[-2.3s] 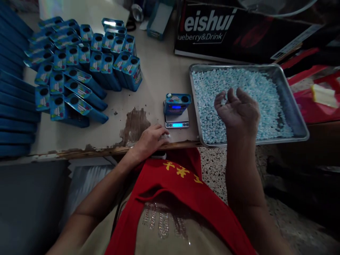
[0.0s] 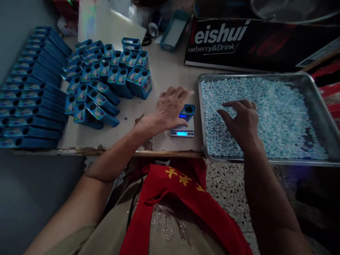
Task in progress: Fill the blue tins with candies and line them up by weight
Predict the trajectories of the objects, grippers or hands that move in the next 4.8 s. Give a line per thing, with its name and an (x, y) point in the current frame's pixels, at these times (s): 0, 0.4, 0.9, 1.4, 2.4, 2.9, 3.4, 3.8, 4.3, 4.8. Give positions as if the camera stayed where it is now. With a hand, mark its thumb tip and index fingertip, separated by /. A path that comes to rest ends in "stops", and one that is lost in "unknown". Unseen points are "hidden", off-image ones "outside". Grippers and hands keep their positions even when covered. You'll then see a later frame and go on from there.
blue candy tin: (186, 112) (106, 65) (45, 73) (60, 94) hidden hidden hidden hidden hidden hidden
blue candy tin: (100, 115) (100, 115) (101, 121) (102, 109) (185, 116) (185, 116) (185, 116) (184, 115) (184, 115) (191, 113)
handful of pale blue candies: hidden hidden hidden hidden hidden hidden (251, 123) (241, 115) (228, 107) (210, 102)
left hand: (189, 121)/(193, 100) (110, 81)/(103, 55) (53, 81)/(43, 66) (72, 92)/(65, 88) (74, 93)/(52, 82) (115, 103)/(102, 88) (173, 122)/(167, 103) (183, 127)/(177, 102) (184, 121)/(177, 103) (197, 117)/(193, 106)
right hand: (219, 110)/(220, 106) (173, 112)/(171, 111) (105, 115)/(104, 120) (105, 121)/(108, 125) (227, 89)/(225, 90) (228, 103)/(228, 108) (268, 105)/(268, 100) (247, 99)/(243, 110) (231, 89)/(233, 102) (229, 66)/(217, 87)

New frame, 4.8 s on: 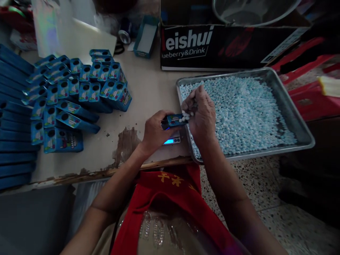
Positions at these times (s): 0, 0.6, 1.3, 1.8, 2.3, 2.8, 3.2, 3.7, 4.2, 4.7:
blue candy tin: (174, 121) (169, 123) (170, 124) (170, 124) (170, 124) (170, 124) (170, 124) (179, 109) (188, 112) (167, 123)
handful of pale blue candies: (187, 114) (213, 113) (205, 129) (192, 119) hidden hidden hidden hidden hidden hidden
left hand: (179, 126)/(174, 116) (171, 127)/(164, 115) (157, 116)/(149, 111) (145, 123)/(139, 118) (161, 132)/(154, 119) (151, 134)/(144, 121) (160, 135)/(152, 118) (186, 123)/(197, 121) (183, 113)/(192, 108) (169, 128)/(162, 119)
right hand: (197, 80)/(191, 99) (212, 102)/(213, 106) (200, 121)/(201, 123) (186, 112)/(190, 113) (207, 115)/(205, 113) (184, 138)/(178, 132) (196, 136)/(194, 134) (202, 111)/(193, 116) (200, 105)/(196, 111) (188, 114)/(187, 112)

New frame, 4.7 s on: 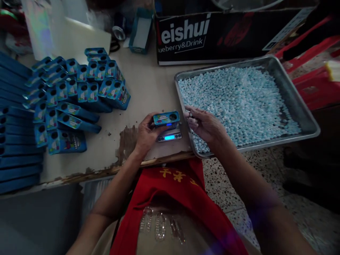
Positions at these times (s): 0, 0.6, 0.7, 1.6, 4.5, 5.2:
blue candy tin: (166, 120) (168, 122) (168, 122) (168, 122) outside (122, 101)
left hand: (169, 124)/(161, 116) (130, 131)/(124, 126) (130, 132)/(125, 126) (137, 126)/(129, 124) outside (117, 106)/(128, 96)
right hand: (187, 109)/(186, 107) (167, 116)/(168, 112) (166, 119)/(167, 115) (187, 108)/(187, 110) unknown

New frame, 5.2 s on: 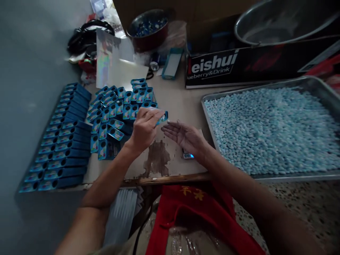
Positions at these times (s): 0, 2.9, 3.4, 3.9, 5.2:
blue candy tin: (95, 144) (132, 153) (197, 135) stops
left hand: (157, 121)/(166, 113) (135, 157)/(127, 146) (197, 141)/(191, 123) (195, 158)/(196, 158) (215, 172)/(218, 173)
right hand: (173, 121)/(170, 123) (243, 128)/(240, 121) (230, 137)/(228, 130) (210, 139)/(202, 133) (252, 149)/(244, 149)

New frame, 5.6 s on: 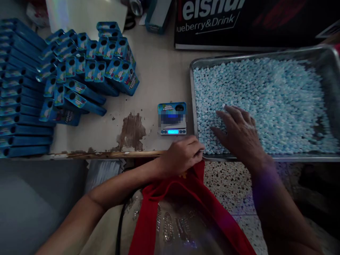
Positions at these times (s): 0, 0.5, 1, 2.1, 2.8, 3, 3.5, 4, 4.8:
blue candy tin: (172, 111) (172, 111) (172, 111) (172, 111) (172, 111) (172, 111) (172, 111) (176, 112) (145, 97)
left hand: (202, 150)/(204, 152) (175, 154)/(179, 155) (154, 137)/(160, 136) (139, 129)/(142, 128) (133, 123)/(135, 122) (137, 122)/(139, 120) (140, 124)/(142, 121) (180, 118)/(176, 106) (142, 95)/(136, 85)
right hand: (214, 127)/(214, 113) (223, 114)/(224, 116) (233, 110)/(236, 107) unknown

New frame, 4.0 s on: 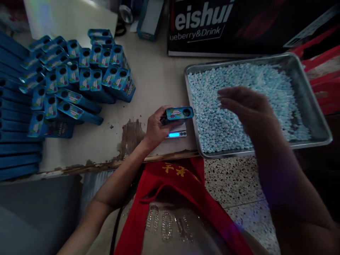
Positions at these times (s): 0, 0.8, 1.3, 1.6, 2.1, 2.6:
blue candy tin: (177, 115) (147, 104) outside (4, 85) (16, 91) outside
blue candy tin: (124, 84) (124, 84) (124, 84) (124, 84) (130, 95) (170, 121)
left hand: (181, 121)/(175, 110) (144, 102)/(136, 92) outside outside/(1, 74) (22, 85)/(23, 83) (12, 78)/outside
right hand: (217, 102)/(216, 95) (214, 109)/(208, 101) unknown

